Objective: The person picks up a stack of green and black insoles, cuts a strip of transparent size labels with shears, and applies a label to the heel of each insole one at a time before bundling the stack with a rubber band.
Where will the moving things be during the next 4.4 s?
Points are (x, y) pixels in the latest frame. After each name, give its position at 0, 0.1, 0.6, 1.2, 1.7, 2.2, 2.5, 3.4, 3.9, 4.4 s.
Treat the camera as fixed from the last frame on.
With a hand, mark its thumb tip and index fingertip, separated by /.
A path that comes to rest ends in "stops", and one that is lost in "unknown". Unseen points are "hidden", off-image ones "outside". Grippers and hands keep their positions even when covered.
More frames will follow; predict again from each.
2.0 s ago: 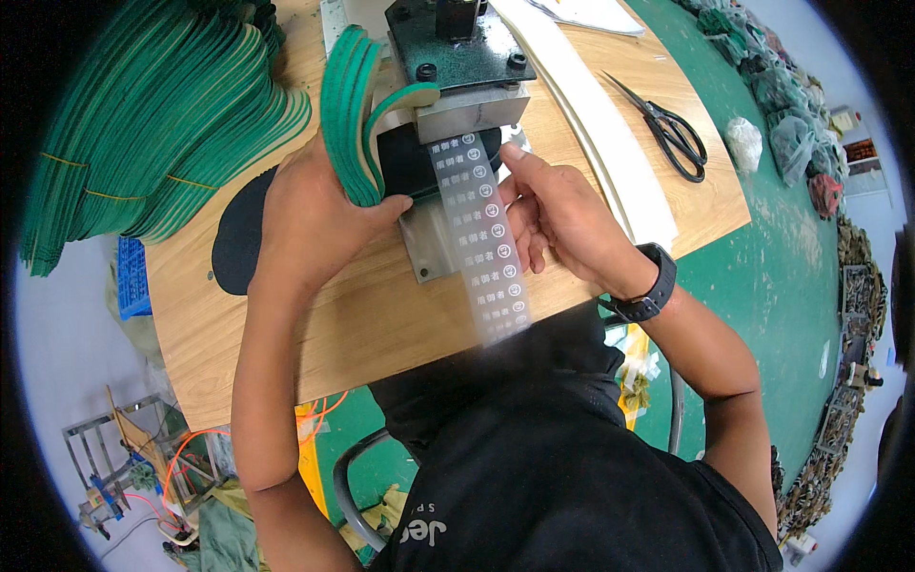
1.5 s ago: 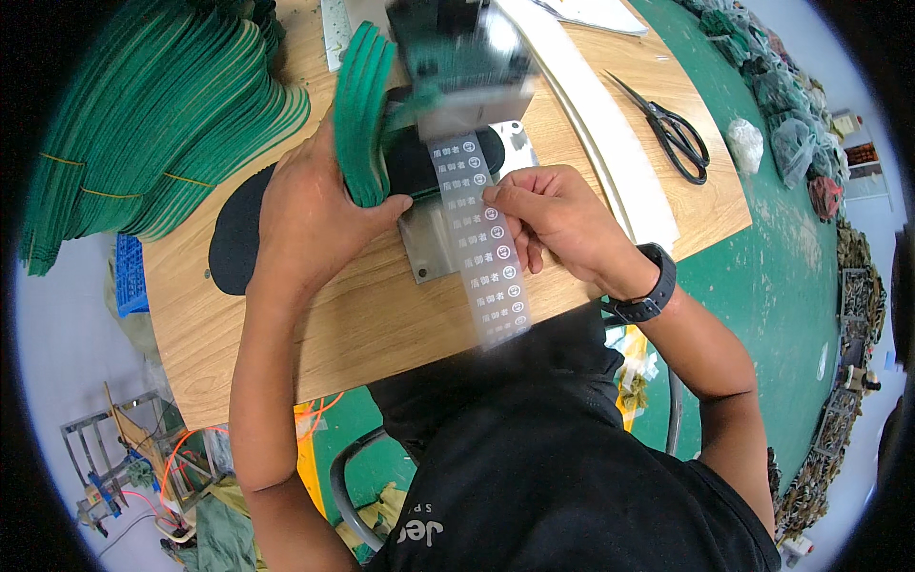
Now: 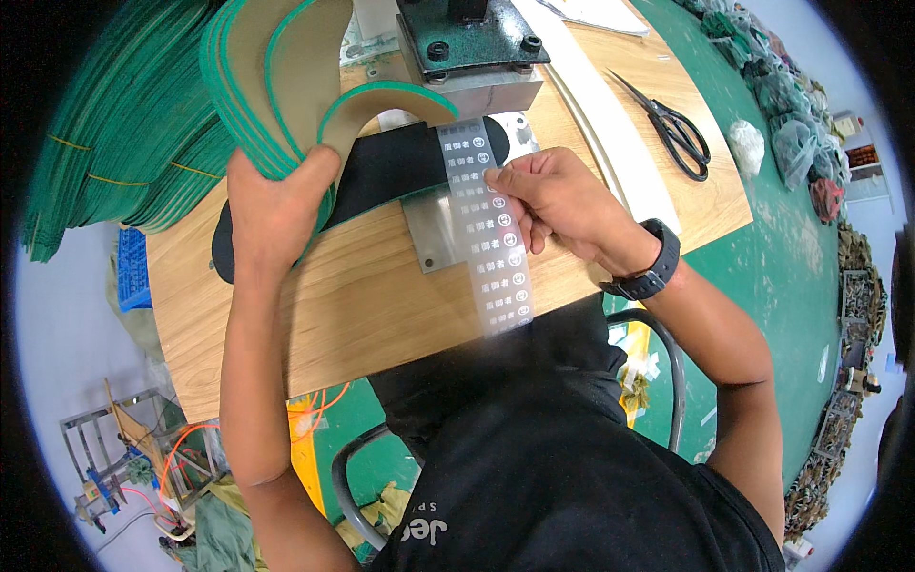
stack of green and black insoles: (307, 150) (314, 150) (370, 160) (376, 156) (389, 153) (315, 146) (304, 149) (312, 159) (314, 147) (296, 160)
left hand: (322, 152)/(324, 133) (334, 150)/(336, 122) (390, 202)/(361, 94) (392, 197)/(360, 94) (394, 195)/(368, 94) (327, 156)/(317, 130) (318, 154)/(308, 134) (330, 155)/(319, 136) (322, 151)/(312, 138) (316, 161)/(300, 138)

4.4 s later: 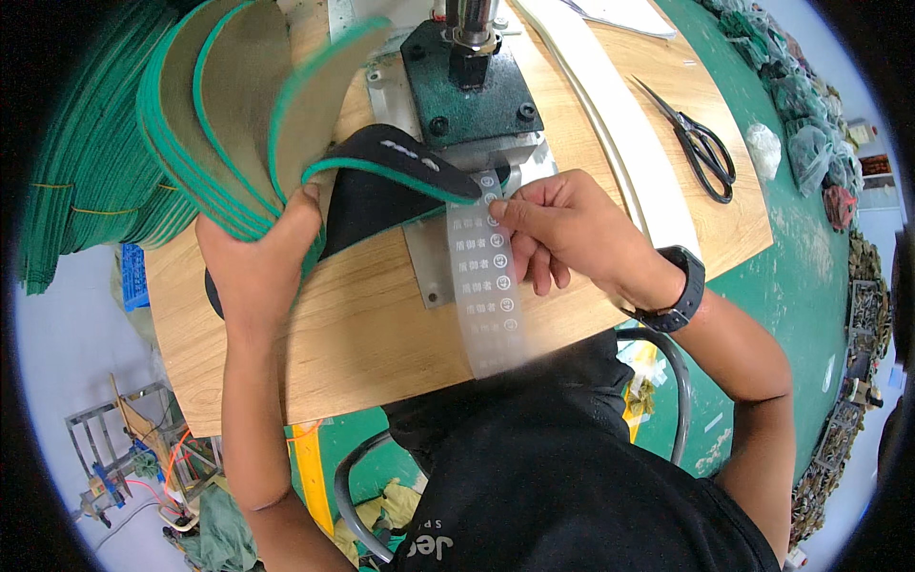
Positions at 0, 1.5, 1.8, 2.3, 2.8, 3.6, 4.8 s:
stack of green and black insoles: (286, 186) (375, 177) (384, 176) (323, 170) (291, 182) (291, 186) (321, 182)
transparent label strip: (485, 272) (485, 294) (488, 293) (527, 299) (495, 291) (488, 290) (505, 305)
left hand: (308, 188)/(289, 159) (380, 220)/(341, 107) (382, 223)/(351, 97) (350, 199)/(330, 137) (302, 185)/(292, 162) (310, 188)/(298, 162) (339, 205)/(320, 151)
right hand: (495, 208)/(513, 247) (506, 217)/(515, 253) (506, 216)/(514, 251) (529, 200)/(536, 231) (498, 195)/(514, 231) (494, 190)/(509, 224) (513, 179)/(526, 216)

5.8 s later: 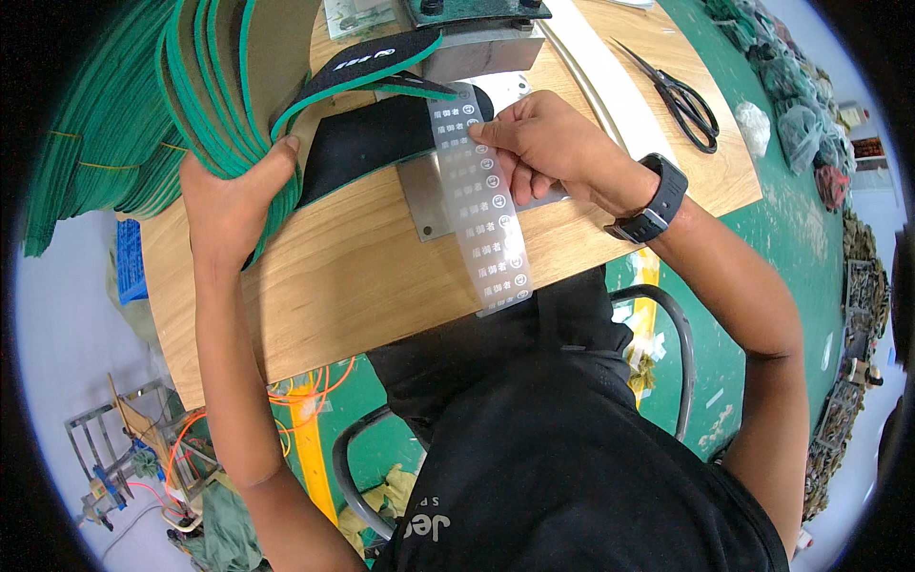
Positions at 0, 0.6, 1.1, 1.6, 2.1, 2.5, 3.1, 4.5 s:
stack of green and black insoles: (272, 132) (277, 132) (342, 129) (326, 142) (293, 273) (285, 236) (291, 249) (691, 77)
transparent label strip: (480, 203) (489, 202) (516, 200) (634, 152) stops
left hand: (286, 137)/(268, 129) (294, 138)/(272, 121) (359, 169)/(309, 76) (283, 183)/(277, 91) (299, 313)/(254, 232) (251, 319)/(182, 264) (257, 331)/(192, 286) unknown
right hand: (472, 128)/(491, 167) (470, 130)/(492, 168) (495, 147)/(504, 177) outside (352, 291)/(300, 228) (325, 260)/(289, 193) (330, 281)/(311, 208) (698, 62)/(712, 55)

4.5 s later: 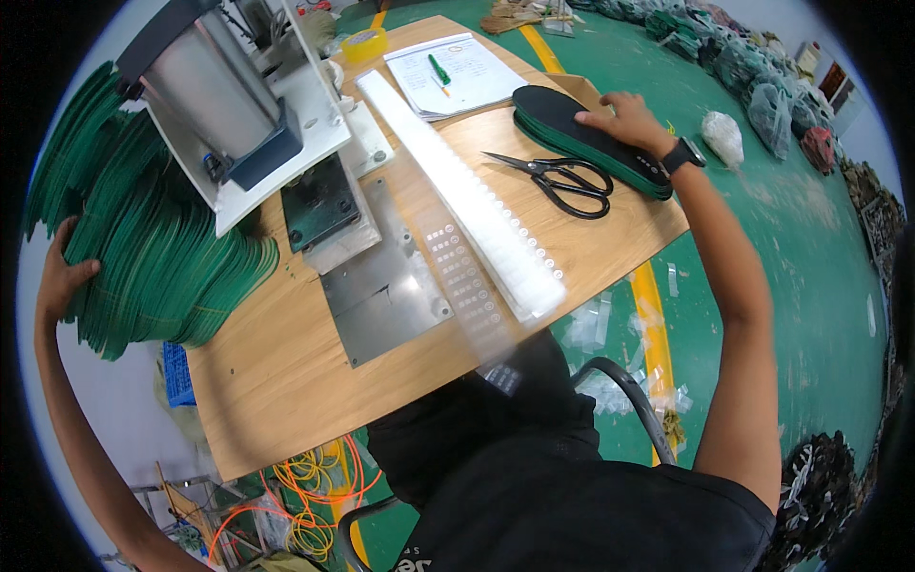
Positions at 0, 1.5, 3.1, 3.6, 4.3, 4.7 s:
stack of green and black insoles: (71, 157) (253, 350) (374, 554) (265, 392) (315, 370) (318, 374)
yellow rubber band: hidden (253, 396) hidden (293, 352) (390, 291) (401, 286)
left hand: (95, 266)/(75, 215) (273, 412)/(232, 377) (314, 534)/(278, 480) (240, 463)/(183, 393) (293, 425)/(242, 380) (291, 430)/(243, 391)
right hand: (582, 121)/(604, 101) (261, 393)/(219, 378) (641, 324)/(563, 201) (305, 426)/(276, 372) (388, 362)/(344, 305) (390, 362)/(352, 294)

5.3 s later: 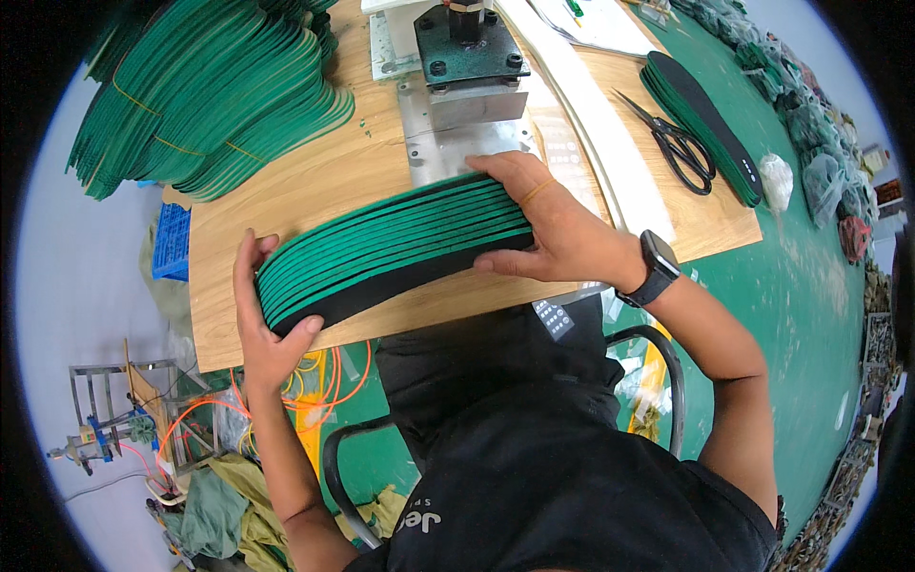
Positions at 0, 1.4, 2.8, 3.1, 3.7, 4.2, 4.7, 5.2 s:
stack of green and black insoles: (393, 250) (414, 246) (386, 164) (385, 165) (394, 166) stops
transparent label strip: (565, 164) (565, 164) (565, 164) (565, 164) (611, 270) (623, 281) (523, 257) (526, 287)
black shears: (675, 142) (675, 142) (675, 142) (675, 142) (675, 142) (675, 142) (691, 175) (592, 346)
yellow rubber band: (536, 190) (564, 203) (546, 119) (544, 121) (597, 171) (637, 259) hidden hidden
left hand: (323, 311)/(271, 245) (264, 288)/(285, 234) (320, 228)/(270, 139) (318, 235)/(267, 146) (388, 254)/(397, 246) (533, 245)/(527, 256) (470, 242)/(475, 241) (485, 267)/(492, 262)
right hand: (486, 250)/(473, 165) (507, 267)/(518, 175) (494, 159)/(512, 118) (500, 164)/(510, 116) (574, 196)/(580, 189) (609, 256)/(616, 229) (689, 196)/(689, 145) (602, 422)/(572, 320)

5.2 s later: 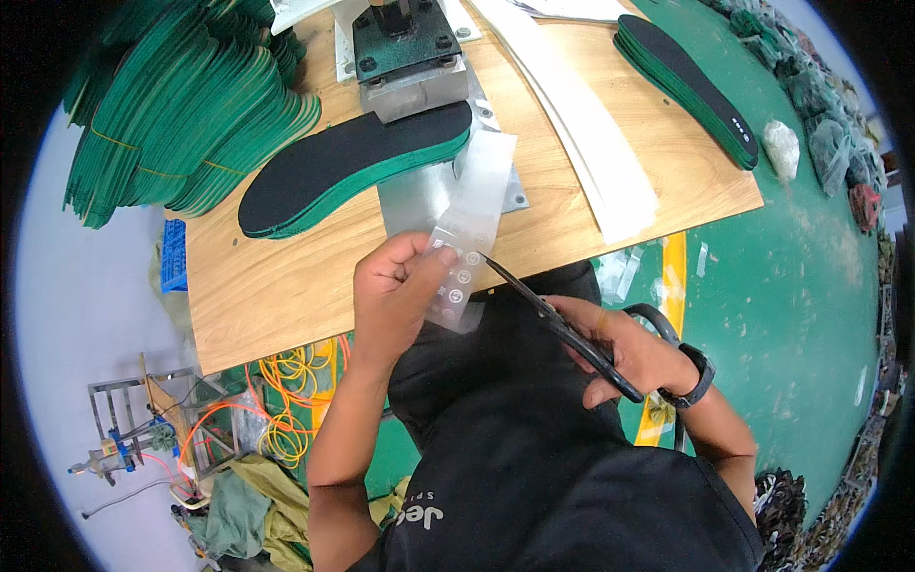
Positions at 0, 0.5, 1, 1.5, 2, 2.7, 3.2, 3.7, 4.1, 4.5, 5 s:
transparent label strip: (457, 272) (467, 293) (458, 329) (550, 364) (435, 295) (461, 204) (452, 201) (452, 203) (452, 212) (456, 211) (472, 202)
black shears: (565, 329) (560, 331) (563, 349) (653, 123) (663, 118) stops
left hand: (444, 254)/(453, 249) (466, 265)/(470, 264) (454, 300)/(452, 300) (534, 363)/(541, 352) (413, 276)/(422, 261) (403, 174)/(372, 115) (404, 168)/(369, 121) (402, 169)/(371, 118) (393, 166)/(363, 127) (375, 167)/(349, 148) (338, 149)/(330, 149)
right hand: (578, 412)/(547, 302) (568, 400)/(538, 306) (567, 395)/(554, 319) (662, 139)/(672, 124) (446, 343)/(456, 314) (456, 156)/(446, 188) (446, 140)/(434, 171) (444, 137)/(433, 167) (450, 136)/(443, 167) (463, 180)/(464, 212) (477, 143)/(473, 171)

